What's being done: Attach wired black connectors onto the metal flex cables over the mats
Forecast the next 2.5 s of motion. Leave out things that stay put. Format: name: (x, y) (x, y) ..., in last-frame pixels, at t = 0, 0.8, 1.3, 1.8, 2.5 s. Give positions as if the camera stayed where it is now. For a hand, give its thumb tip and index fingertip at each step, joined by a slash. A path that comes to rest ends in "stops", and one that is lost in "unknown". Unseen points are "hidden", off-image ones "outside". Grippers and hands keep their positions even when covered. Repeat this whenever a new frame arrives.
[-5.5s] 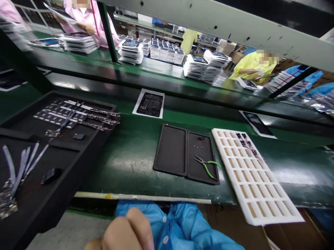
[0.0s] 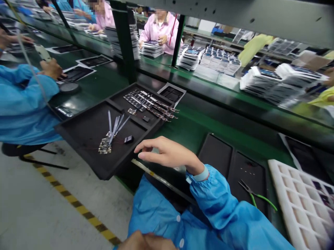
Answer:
right hand: (138, 157)/(135, 157) (127, 140)/(128, 136) (130, 140)/(131, 132) (130, 138)/(129, 133) (130, 137)/(129, 133)

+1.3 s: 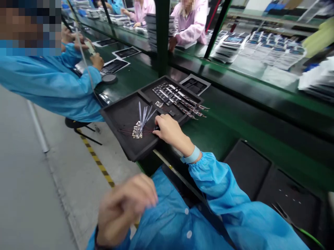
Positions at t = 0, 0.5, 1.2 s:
left hand: (151, 190)/(155, 196) (136, 136)/(138, 131) (133, 131)/(131, 132)

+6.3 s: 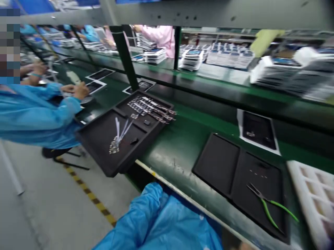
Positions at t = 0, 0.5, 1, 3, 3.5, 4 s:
flex cable with small metal board: hidden hidden hidden (128, 162) (171, 173) (224, 187)

